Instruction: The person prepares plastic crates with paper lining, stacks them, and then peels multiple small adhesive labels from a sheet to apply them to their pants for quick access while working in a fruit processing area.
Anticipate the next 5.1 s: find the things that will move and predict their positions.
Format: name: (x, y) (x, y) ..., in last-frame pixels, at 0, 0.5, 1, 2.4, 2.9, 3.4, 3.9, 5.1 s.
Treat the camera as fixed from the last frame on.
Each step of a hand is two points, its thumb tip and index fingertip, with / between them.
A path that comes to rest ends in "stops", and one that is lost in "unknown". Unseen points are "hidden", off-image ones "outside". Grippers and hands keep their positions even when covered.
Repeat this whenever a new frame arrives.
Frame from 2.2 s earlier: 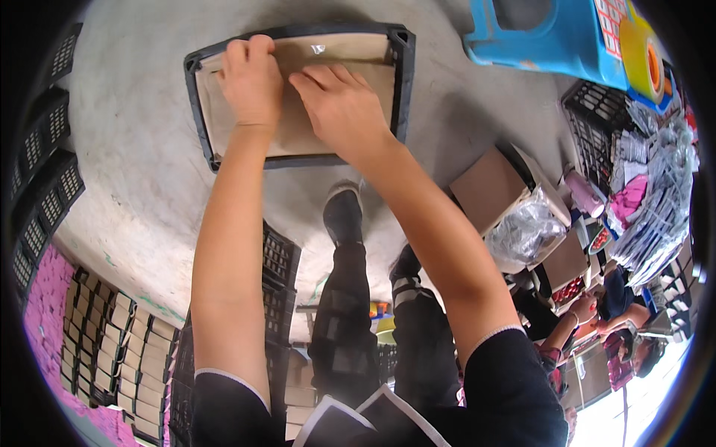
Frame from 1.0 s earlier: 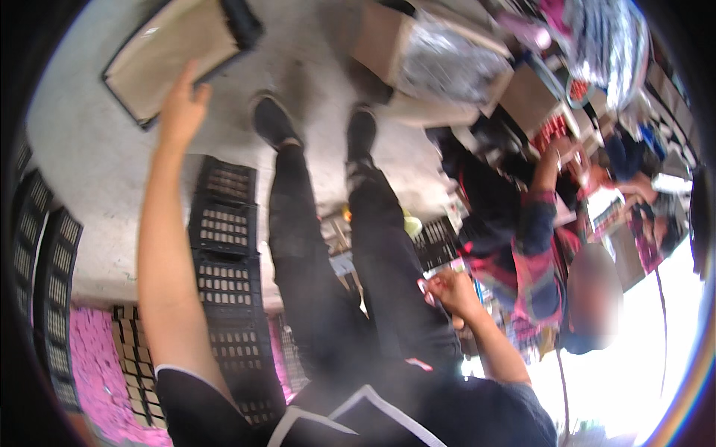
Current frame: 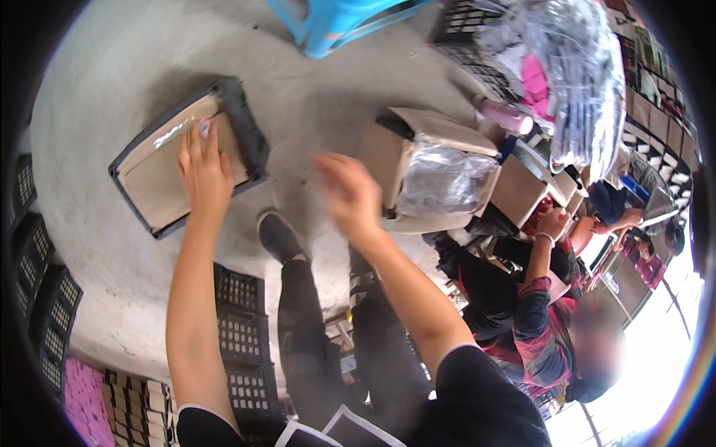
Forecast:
black plastic crate with brown paper and plastic lining: (434, 173) (434, 180) (169, 236) (174, 199) (128, 227) stops
left hand: (222, 153)/(216, 124) (379, 191)/(368, 182) (119, 289)/(116, 288) (113, 260)/(122, 247) (129, 283)/(114, 278) (150, 229)/(118, 204) unknown
right hand: (330, 182)/(323, 158) (482, 207)/(481, 209) (266, 222)/(278, 219) (328, 175)/(317, 172) (200, 262)/(182, 245) (216, 74)/(249, 46) (176, 38)/(204, 46) (264, 235)/(222, 233)

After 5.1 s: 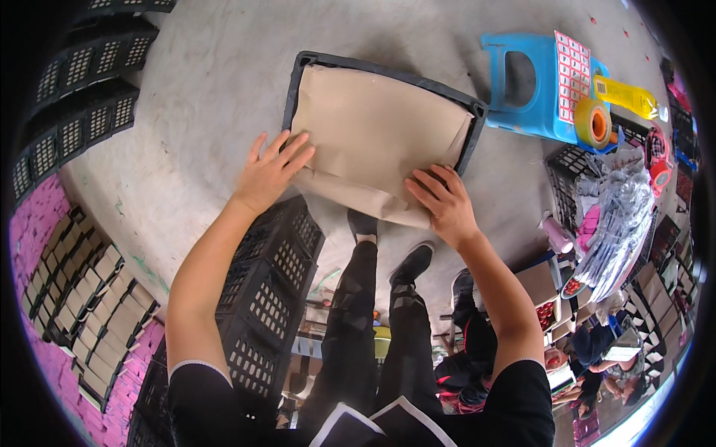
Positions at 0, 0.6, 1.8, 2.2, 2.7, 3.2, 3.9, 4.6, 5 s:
left hand: (283, 172)/(311, 149) (299, 93)/(303, 82) (294, 98)/(294, 105) (423, 125)/(418, 118) (374, 135)/(387, 105) (371, 126)/(373, 89) (367, 127)/(369, 91) (373, 133)/(376, 95) (371, 134)/(384, 97)
right hand: (431, 205)/(412, 185) (458, 140)/(471, 115) (451, 155)/(450, 142) (449, 134)/(448, 136) (446, 125)/(454, 126) (418, 269)/(416, 264) (365, 313)/(368, 315) (404, 117)/(403, 117) (409, 112)/(411, 113)

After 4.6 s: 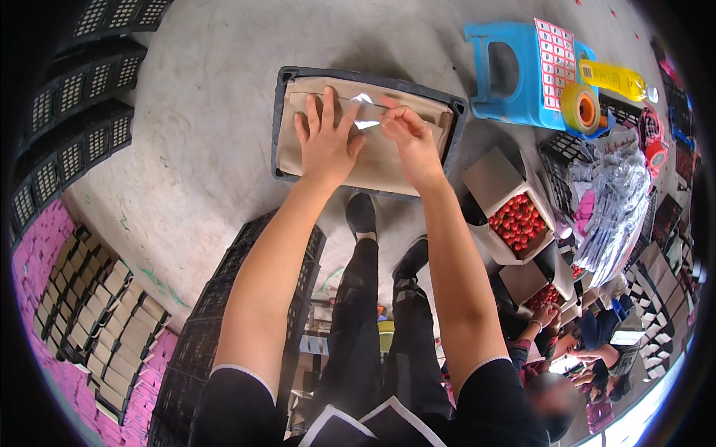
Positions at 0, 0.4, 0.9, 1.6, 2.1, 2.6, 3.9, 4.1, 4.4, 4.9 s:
small red and white label: hidden hidden hidden (434, 389) (477, 291) (411, 114) (416, 126) stops
left hand: (360, 137)/(358, 100) (357, 138)/(366, 102) (370, 137)/(385, 107) (350, 147)/(361, 111) (359, 151)/(368, 114) (391, 149)/(408, 118) (375, 282)/(363, 263) (375, 330)/(361, 308) (345, 333)/(329, 309) (259, 165)/(264, 160)
right hand: (385, 121)/(384, 121) (391, 114)/(395, 114) (465, 246)/(464, 234) (431, 388)/(431, 379) (472, 293)/(470, 293) (413, 130)/(406, 121) (433, 304)/(429, 297) (445, 327)/(442, 319) (466, 328)/(463, 319) (460, 190)/(454, 189)

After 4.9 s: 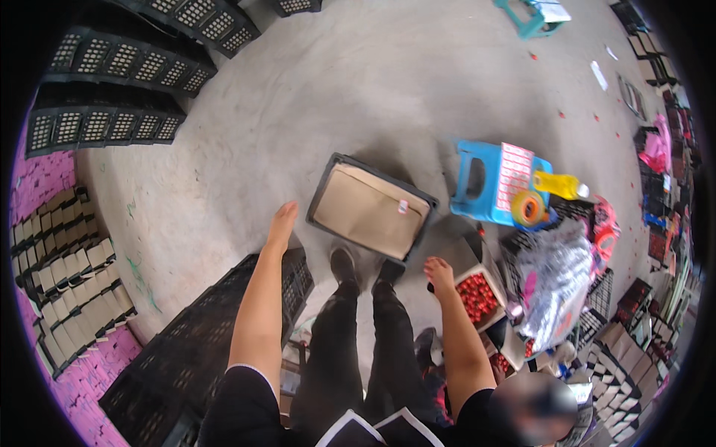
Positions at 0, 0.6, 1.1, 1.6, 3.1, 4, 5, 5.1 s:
black plastic crate with brown paper and plastic lining: (371, 209) (377, 223) (318, 200) (130, 33) hidden hidden hidden hidden
small red and white label: (403, 207) (421, 216) (407, 159) hidden hidden hidden hidden hidden
strip of clear tape: hidden (398, 211) (316, 129) outside hidden hidden hidden hidden
left hand: (292, 208)/(293, 206) (327, 200)/(329, 197) (211, 207)/(234, 205) (88, 122)/(106, 126) unknown
right hand: (427, 258)/(423, 257) (428, 247)/(423, 245) (411, 129)/(404, 130) outside unknown

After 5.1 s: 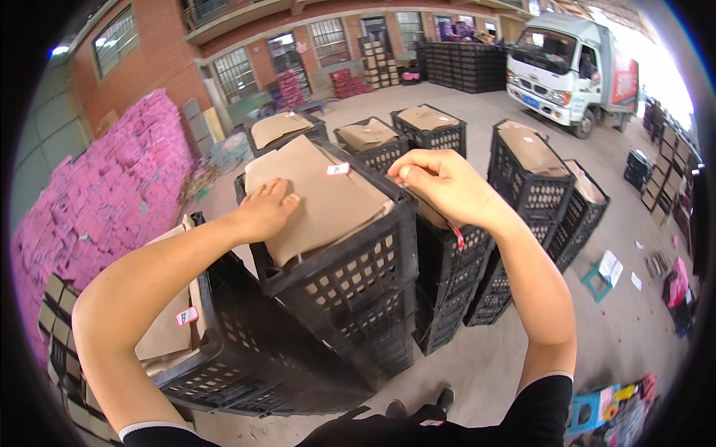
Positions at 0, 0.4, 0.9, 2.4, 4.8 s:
small red and white label: (338, 169) (338, 169) (308, 150) (330, 184) hidden
left hand: (299, 198)/(289, 182) (314, 189)/(300, 173) (261, 180)/(263, 177) (323, 202)/(310, 183) (595, 251)/(604, 231)
right hand: (405, 175)/(398, 176) (352, 148)/(345, 147) (326, 173)/(309, 163) (315, 130)/(307, 136) (493, 415)/(494, 408)

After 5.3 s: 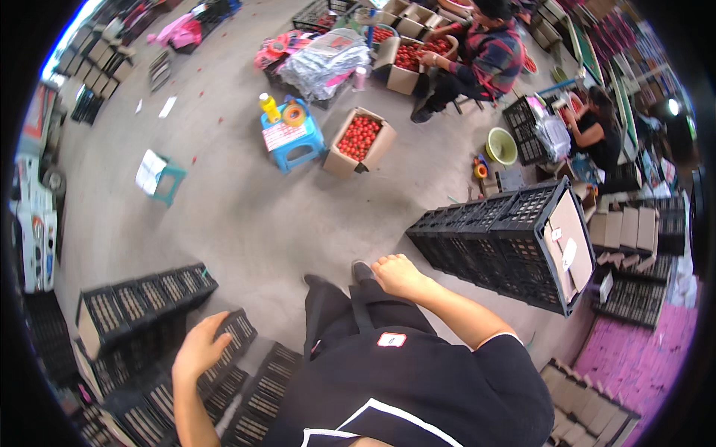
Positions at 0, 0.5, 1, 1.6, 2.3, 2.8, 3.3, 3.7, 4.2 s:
newspaper with clear plastic sheet: (333, 50) (333, 50) (333, 50) (332, 48) (333, 49) (341, 29) (369, 130) (364, 147) (363, 142)
left hand: (229, 339)/(225, 316) (301, 189)/(305, 181) (329, 72)/(327, 72) (327, 61)/(327, 59) (317, 49)/(317, 48) (333, 33)/(337, 29) (341, 138)/(341, 139) (344, 171)/(339, 178) (329, 159)/(326, 162)
right hand: (377, 279)/(377, 274) (369, 226)/(371, 218) (391, 167)/(391, 164) (356, 162)/(356, 163) (368, 156)/(368, 154) (365, 129)/(364, 129) (388, 127)/(387, 131) (377, 125)/(381, 124) (399, 132)/(405, 133)

